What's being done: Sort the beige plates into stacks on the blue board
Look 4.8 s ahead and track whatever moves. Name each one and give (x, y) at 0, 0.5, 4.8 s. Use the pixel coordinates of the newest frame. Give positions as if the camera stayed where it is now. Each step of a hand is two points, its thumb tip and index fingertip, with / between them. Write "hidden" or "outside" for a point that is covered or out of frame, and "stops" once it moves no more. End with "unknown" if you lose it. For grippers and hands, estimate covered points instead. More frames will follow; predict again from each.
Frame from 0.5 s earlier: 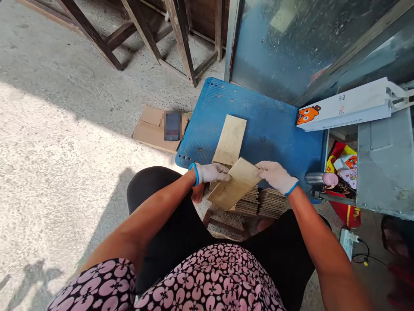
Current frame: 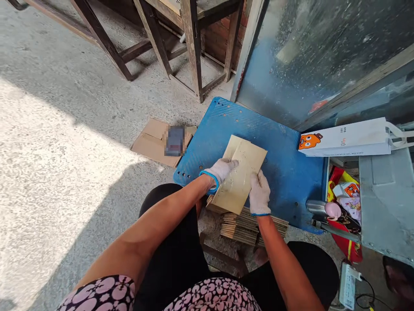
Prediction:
beige rectangular plate: (240, 175) (237, 161) (231, 161)
right hand: (254, 174)/(250, 169) (245, 160)/(243, 158) unknown

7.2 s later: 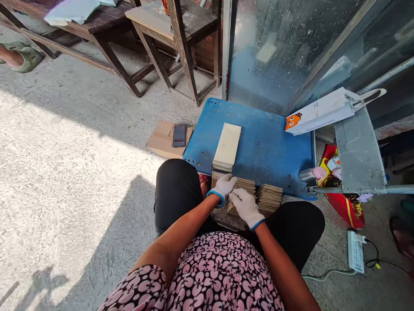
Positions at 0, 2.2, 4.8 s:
beige rectangular plate: hidden (228, 180) (228, 143)
right hand: (232, 195)/(231, 200) (242, 176)/(238, 182) (231, 177)/(236, 168)

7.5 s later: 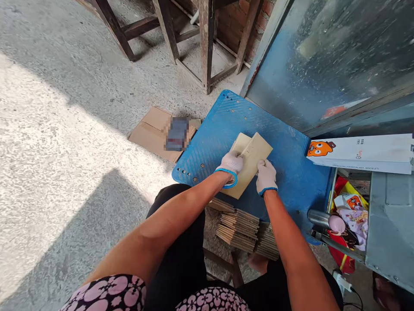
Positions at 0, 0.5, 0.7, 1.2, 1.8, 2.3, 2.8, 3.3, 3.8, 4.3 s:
beige rectangular plate: hidden hidden hidden hidden hidden hidden hidden (213, 215) (225, 220) (257, 179)
left hand: (241, 157)/(242, 155) (241, 161)/(235, 154) (240, 160)/(234, 156) (236, 155)/(232, 145) (234, 167)/(231, 158) (237, 161)/(234, 150) (239, 162)/(236, 151) (241, 161)/(238, 150) (245, 168)/(244, 167) (255, 166)/(250, 174)
right hand: (260, 160)/(257, 161) (255, 156)/(253, 159) (254, 155)/(251, 157) (257, 156)/(255, 157) (246, 164)/(251, 162) (241, 206)/(250, 193) (221, 221)/(226, 205) (220, 225)/(218, 217) (244, 219)/(239, 215) (286, 166)/(287, 166)

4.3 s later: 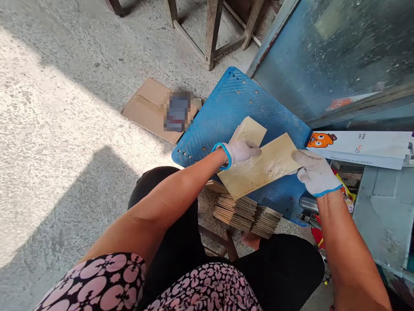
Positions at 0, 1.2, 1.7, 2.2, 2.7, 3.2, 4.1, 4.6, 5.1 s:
beige rectangular plate: (262, 166) (248, 147) stops
beige plate with dark speckles: hidden hidden hidden hidden hidden hidden hidden (214, 197) (226, 202)
left hand: (261, 153)/(255, 161) (251, 147)/(242, 137) (249, 148)/(240, 137) (249, 147)/(239, 134) (244, 151)/(237, 138) (243, 150)/(237, 135) (249, 151)/(246, 136) (252, 144)/(250, 128) (252, 154)/(249, 154)
right hand: (294, 155)/(294, 155) (258, 143)/(257, 139) (255, 142)/(255, 141) (263, 148)/(264, 145) (259, 169)/(261, 167) (252, 177)/(257, 172) (218, 202)/(224, 188) (218, 203)/(217, 199) (249, 200)/(245, 195)

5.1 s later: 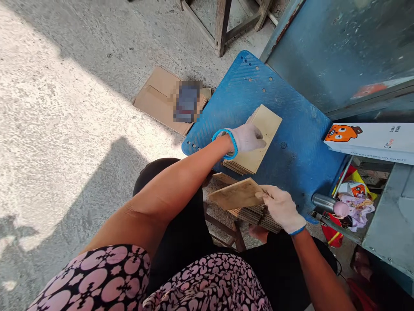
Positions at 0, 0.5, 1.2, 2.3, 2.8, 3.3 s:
beige plate with dark speckles: (235, 194) (275, 152) (269, 136) (263, 131) (262, 134) (262, 136)
left hand: (264, 146)/(261, 147) (269, 141)/(266, 147) (264, 126)/(261, 127) (262, 132)/(255, 121) (257, 144)/(248, 128) (260, 144)/(253, 124)
right hand: (259, 194)/(254, 189) (311, 135)/(313, 134) (282, 131)/(280, 126) (268, 130)/(275, 127) (268, 137)/(264, 138) (278, 161)/(276, 159)

